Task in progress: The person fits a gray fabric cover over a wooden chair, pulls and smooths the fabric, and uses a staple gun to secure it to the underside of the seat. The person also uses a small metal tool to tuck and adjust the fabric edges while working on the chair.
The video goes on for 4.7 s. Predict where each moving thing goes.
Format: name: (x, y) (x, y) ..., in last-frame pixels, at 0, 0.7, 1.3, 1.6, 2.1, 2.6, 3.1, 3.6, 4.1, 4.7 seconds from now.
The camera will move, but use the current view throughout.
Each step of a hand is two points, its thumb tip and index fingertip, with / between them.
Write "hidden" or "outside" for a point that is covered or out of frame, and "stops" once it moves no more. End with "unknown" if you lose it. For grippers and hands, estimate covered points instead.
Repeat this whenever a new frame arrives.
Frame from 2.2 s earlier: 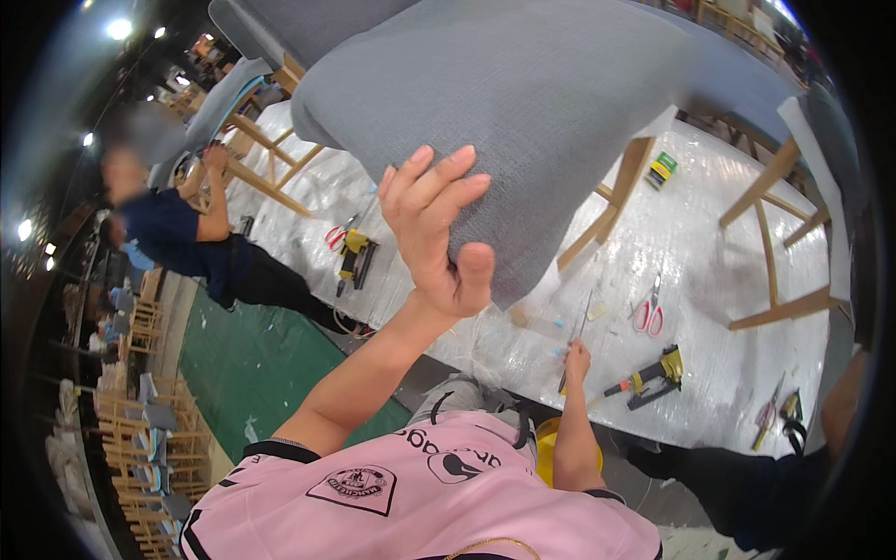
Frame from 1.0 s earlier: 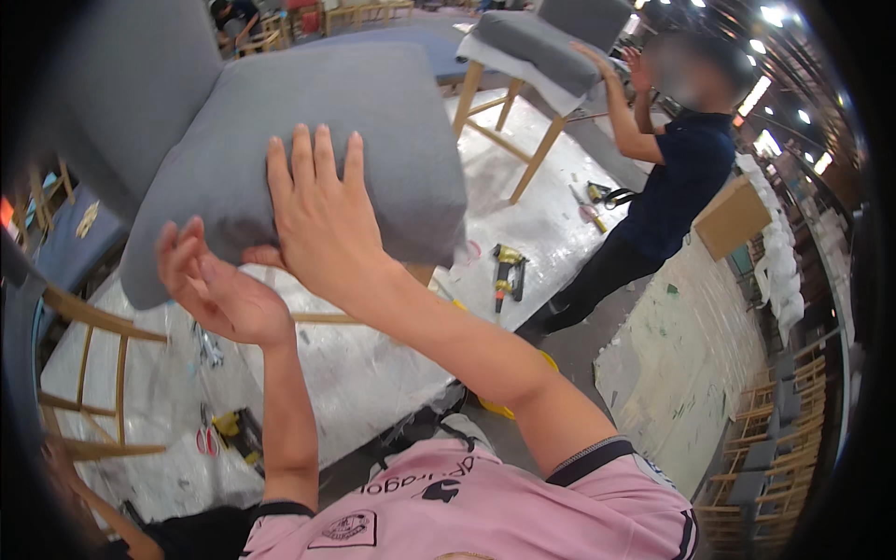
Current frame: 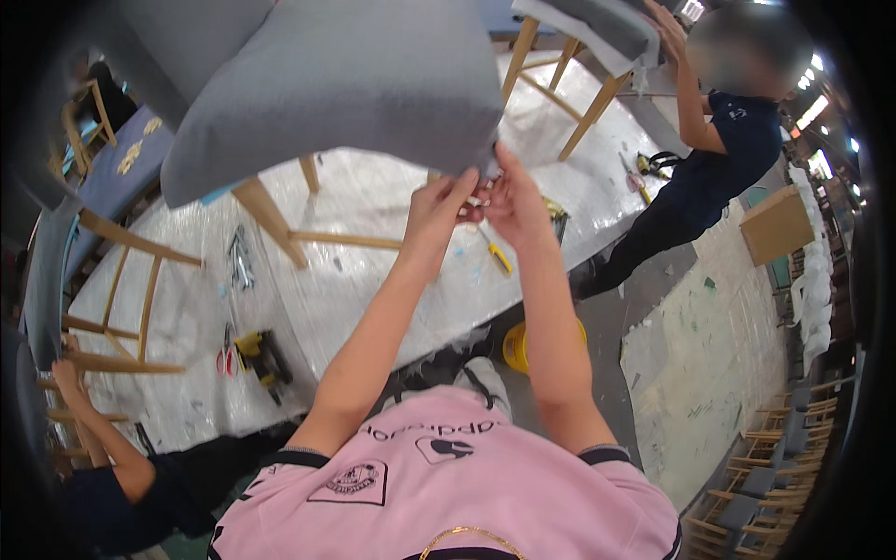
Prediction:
gray fabric seat cover: (357, 91) (348, 96) (363, 72) (363, 79) (349, 71) (367, 65) (362, 70) (348, 66) (358, 67) (353, 61)
left hand: (471, 172)/(479, 187) (475, 178)/(475, 197) (490, 159)/(475, 157) (482, 153)/(453, 129) (491, 160)/(458, 138) (481, 159)/(447, 132) (489, 169)/(449, 145) (477, 160)/(442, 132) (492, 161)/(438, 139) (472, 160)/(445, 129)
right hand: (495, 144)/(488, 163) (501, 158)/(489, 183) (483, 166)/(471, 183) (490, 128)/(517, 88) (330, 183)/(357, 64) (250, 181)/(248, 92) (330, 157)/(356, 52) (305, 138)/(312, 59) (282, 127)/(329, 48) (359, 108)/(385, 42)

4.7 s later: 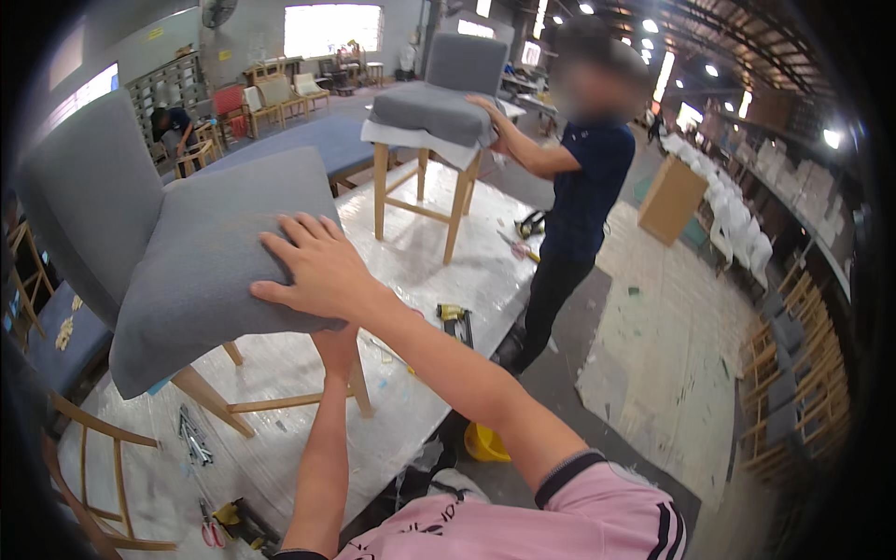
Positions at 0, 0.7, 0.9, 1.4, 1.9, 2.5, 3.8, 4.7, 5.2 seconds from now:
gray fabric seat cover: (231, 252) (247, 251) (229, 258) (238, 259) (230, 256) (236, 256) (234, 257) (249, 247) (223, 268)
left hand: (351, 308)/(322, 287) (356, 309)/(321, 296) (357, 307)/(324, 287) (370, 304)/(339, 291) (359, 309)/(329, 288) (367, 310)/(336, 288) (359, 307)/(327, 297) (374, 306)/(342, 297) (374, 300)/(355, 281)
right hand: (244, 300)/(248, 235) (181, 386)/(154, 318) (268, 290)/(276, 236) (172, 335)/(180, 266) (236, 311)/(235, 259) (228, 293)/(248, 237) (187, 300)/(205, 253) (182, 315)/(191, 260) (247, 301)/(264, 235)

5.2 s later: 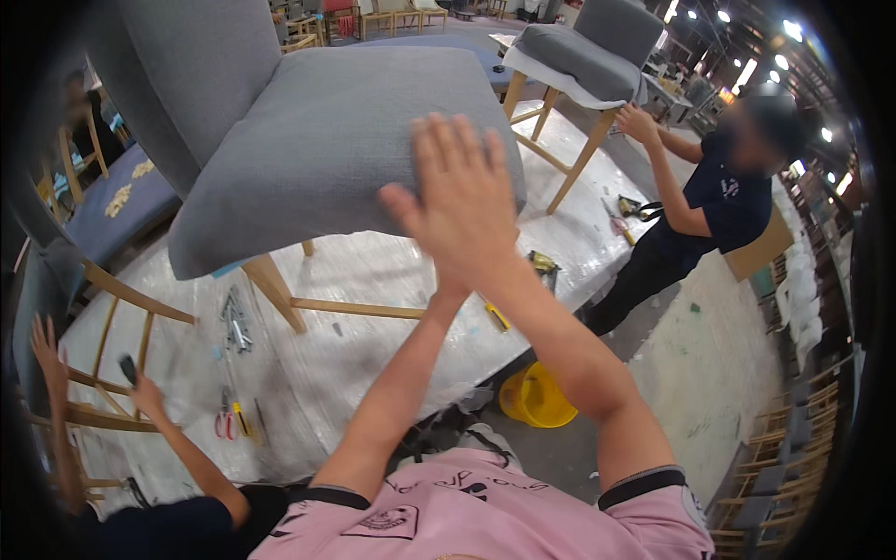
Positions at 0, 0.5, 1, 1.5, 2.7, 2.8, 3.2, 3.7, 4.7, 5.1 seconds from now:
gray fabric seat cover: (350, 147) (353, 143) (374, 146) (370, 160) (414, 204) (416, 210) (379, 159) (392, 178) (377, 164) (393, 172)
left hand: (511, 231)/(490, 204) (461, 228)/(453, 214) (483, 230)/(474, 227) (470, 259)/(429, 244) (462, 255)/(471, 271) (464, 259)/(471, 276) (457, 248)/(465, 268) (470, 247)/(477, 246) (451, 248)/(462, 269) (445, 254)/(460, 276)
right hand: (384, 192)/(424, 122) (452, 234)/(445, 212) (497, 218)/(483, 242) (497, 229)/(492, 259) (485, 231)/(479, 265) (486, 235)/(482, 270) (478, 224)/(473, 249) (419, 224)/(422, 129) (486, 224)/(474, 255) (480, 235)/(474, 273)

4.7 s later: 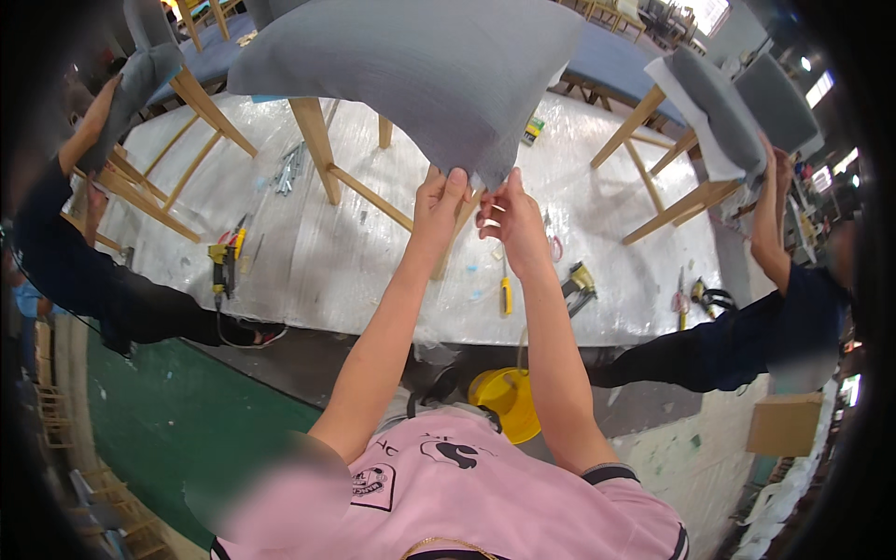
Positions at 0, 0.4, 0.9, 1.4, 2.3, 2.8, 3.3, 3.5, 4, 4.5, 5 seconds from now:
gray fabric seat cover: (427, 63) (433, 73) (437, 68) (440, 71) (438, 54) (397, 82) (407, 81) (395, 85) (386, 88) (421, 59) (445, 40)
small tan square card: hidden hidden hidden hidden hidden hidden (494, 264) (494, 264) (494, 264) (485, 283) (506, 262)
left hand: (457, 169)/(465, 201) (448, 170)/(458, 205) (472, 156)/(446, 152) (458, 156)/(444, 150) (436, 186)/(405, 160) (397, 266)/(402, 252) (386, 252)/(367, 229) (380, 258)/(370, 241) (388, 271)/(373, 250) (406, 221)/(378, 192) (438, 176)/(417, 154)
right hand: (511, 171)/(485, 197) (490, 171)/(468, 207) (474, 166)/(458, 202) (472, 163)/(454, 199) (462, 299)/(473, 293) (499, 264)/(514, 253) (501, 263)/(509, 253) (498, 263)/(507, 253) (500, 262)/(497, 257) (484, 288)/(488, 284) (506, 271)/(503, 259)

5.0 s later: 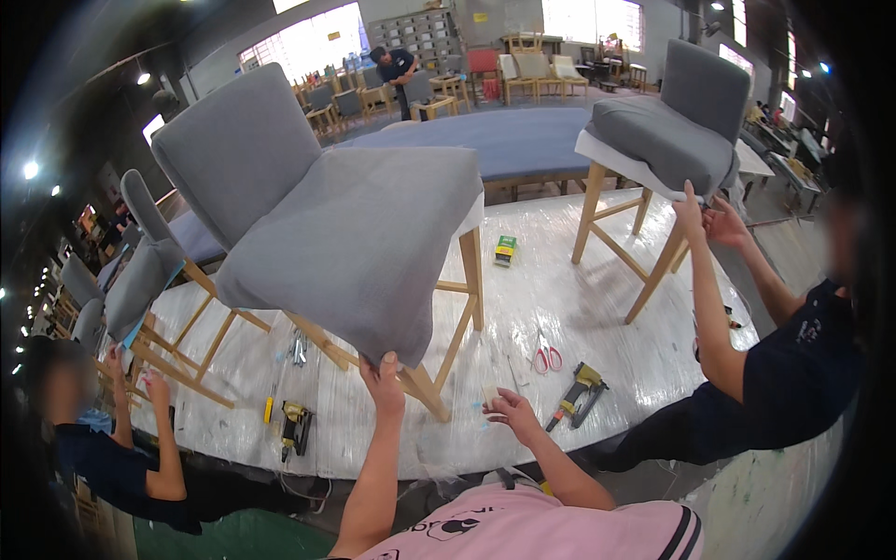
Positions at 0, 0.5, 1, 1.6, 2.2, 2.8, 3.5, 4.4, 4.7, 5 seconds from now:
gray fabric seat cover: (364, 231) (350, 241) (346, 241) (348, 239) (345, 257) (348, 246) (344, 242) (338, 252) stops
small tan square card: (491, 396) (441, 367) (437, 362) (432, 357) (434, 365) (431, 360) (435, 366) (413, 334) (406, 341) (403, 343)
left hand: (388, 354)/(374, 335) (401, 341)/(389, 322) (407, 337)/(399, 324) (393, 345)/(385, 333) (397, 356)/(403, 354) (393, 340)/(388, 318) (399, 335)/(393, 321) stops
right hand: (494, 404)/(493, 392) (443, 340)/(443, 362) (430, 335)/(422, 349) (413, 338)/(411, 356) (420, 347)/(417, 367) (411, 343)/(413, 368) (418, 357)/(419, 363) (420, 330)/(426, 313) (411, 338)/(417, 318) (410, 336)/(413, 323)

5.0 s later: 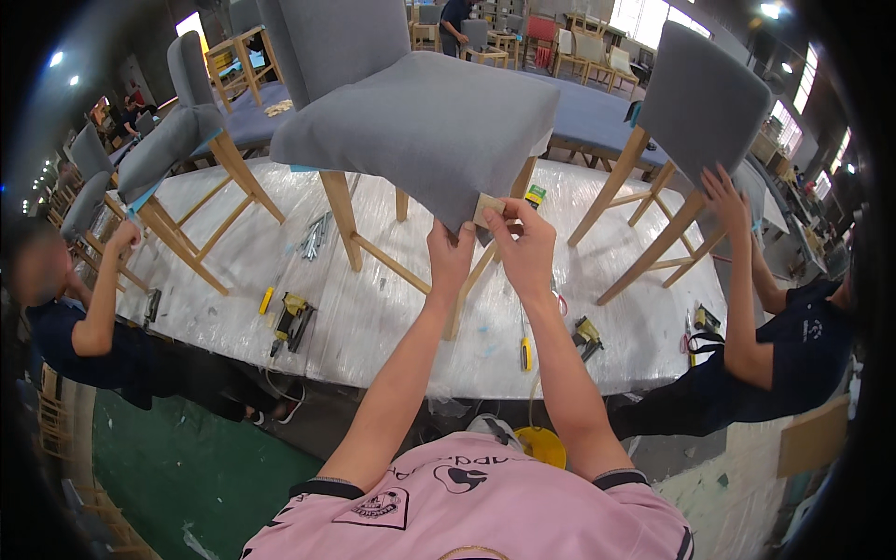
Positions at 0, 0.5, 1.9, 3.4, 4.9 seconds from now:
yellow and black staple gun: (585, 339) (585, 339) (585, 339) (587, 340) (546, 229)
left hand: (469, 219)/(462, 204) (472, 217)/(461, 201) (469, 218)/(464, 203) (452, 240)/(435, 226) (459, 225)/(445, 206)
right hand: (489, 211)/(493, 202) (498, 214)/(504, 204) (487, 212)/(495, 203) (579, 342)/(602, 341) (530, 247)/(528, 232)

